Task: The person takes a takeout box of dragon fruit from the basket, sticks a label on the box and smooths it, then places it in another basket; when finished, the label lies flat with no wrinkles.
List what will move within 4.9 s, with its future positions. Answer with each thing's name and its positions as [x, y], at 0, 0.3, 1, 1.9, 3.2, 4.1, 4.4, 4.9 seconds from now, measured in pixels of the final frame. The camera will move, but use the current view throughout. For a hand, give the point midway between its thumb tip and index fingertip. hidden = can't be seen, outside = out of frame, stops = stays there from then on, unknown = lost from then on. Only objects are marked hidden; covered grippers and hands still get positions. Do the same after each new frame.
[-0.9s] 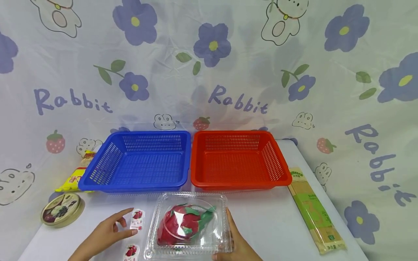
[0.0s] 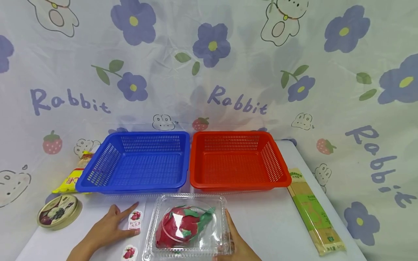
dragon fruit label sticker: [135, 221] [136, 222] [132, 217] [178, 208] [194, 205] [198, 211] [201, 209] [207, 199]
white sticker backing strip: [132, 238] [132, 237] [126, 234] [170, 225] [190, 224] [194, 235] [193, 236] [178, 240]
left hand: [131, 221] [136, 221] [126, 212] [170, 204] [185, 219] [187, 233] [185, 237] [165, 243]
right hand: [216, 233] [218, 234] [224, 225] [187, 224] [187, 212] [189, 220] [192, 217] [202, 204]

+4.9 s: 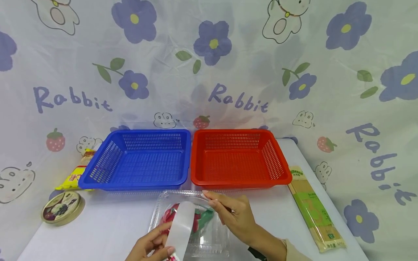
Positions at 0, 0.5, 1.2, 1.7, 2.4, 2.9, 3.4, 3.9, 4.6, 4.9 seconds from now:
dragon fruit label sticker: [208, 196] [202, 206] [201, 209] [197, 211] [195, 211] [195, 210] [193, 210] stops
white sticker backing strip: [179, 236] [131, 229] [139, 233] [137, 236] [129, 246] stops
left hand: [166, 239] [122, 239] [129, 232] [159, 218] [186, 220] [186, 221] [184, 219] [184, 220] [186, 212] [187, 214]
right hand: [203, 201] [198, 211] [196, 216] [193, 216] [191, 216] [190, 219] [189, 221] [190, 219] [191, 213] [189, 217]

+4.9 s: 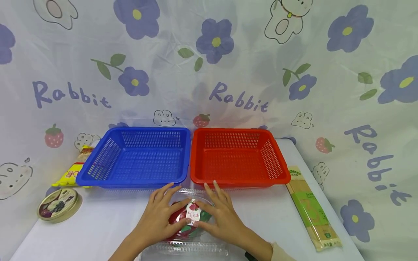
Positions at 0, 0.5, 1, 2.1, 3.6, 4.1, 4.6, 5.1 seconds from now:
left hand: [186, 213] [178, 210] [157, 210] [156, 226] [158, 227] stops
right hand: [189, 215] [192, 216] [203, 219] unknown

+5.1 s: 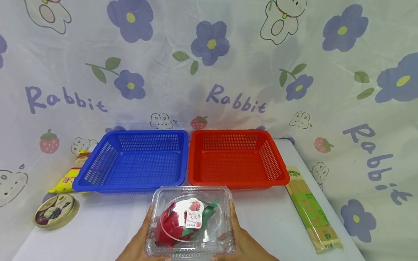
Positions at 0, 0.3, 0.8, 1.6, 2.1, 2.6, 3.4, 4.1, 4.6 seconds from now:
clear plastic takeout box of dragon fruit: [191, 221] [192, 221] [193, 219] [197, 215] [198, 212] [200, 207] [203, 205] stops
dragon fruit label sticker: [194, 214] [195, 214] [198, 211] [201, 207] [202, 203] [204, 198] [206, 196] stops
left hand: [157, 230] [158, 229] [160, 227] [164, 223] [165, 220] [167, 215] [169, 213] [171, 213] [173, 212]
right hand: [219, 227] [219, 226] [221, 224] [226, 221] [226, 218] [228, 214] [230, 210] [233, 206] [235, 201]

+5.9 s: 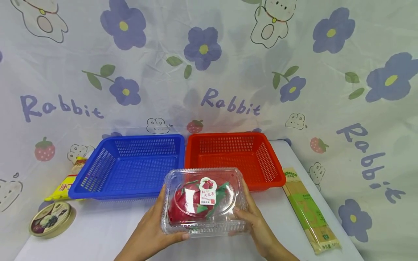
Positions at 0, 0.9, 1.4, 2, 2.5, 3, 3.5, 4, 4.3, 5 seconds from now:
clear plastic takeout box of dragon fruit: [205, 202] [204, 197] [208, 187] [212, 175] [215, 165] [217, 163] [218, 159] [218, 157] stops
dragon fruit label sticker: [208, 191] [208, 184] [212, 176] [216, 163] [220, 154] [221, 151] [221, 149] stops
left hand: [173, 208] [170, 207] [171, 209] [171, 210] [173, 213] [172, 213] [173, 214] [173, 218] stops
right hand: [235, 193] [236, 185] [239, 179] [242, 168] [244, 159] [245, 155] [244, 153] [244, 151] stops

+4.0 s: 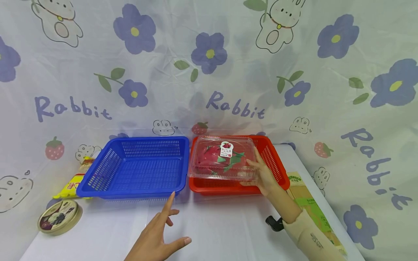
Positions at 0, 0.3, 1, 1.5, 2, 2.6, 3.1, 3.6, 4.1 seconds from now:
left hand: [178, 217] [178, 218] [179, 219] [180, 216] [186, 200] [192, 193] [192, 188] stops

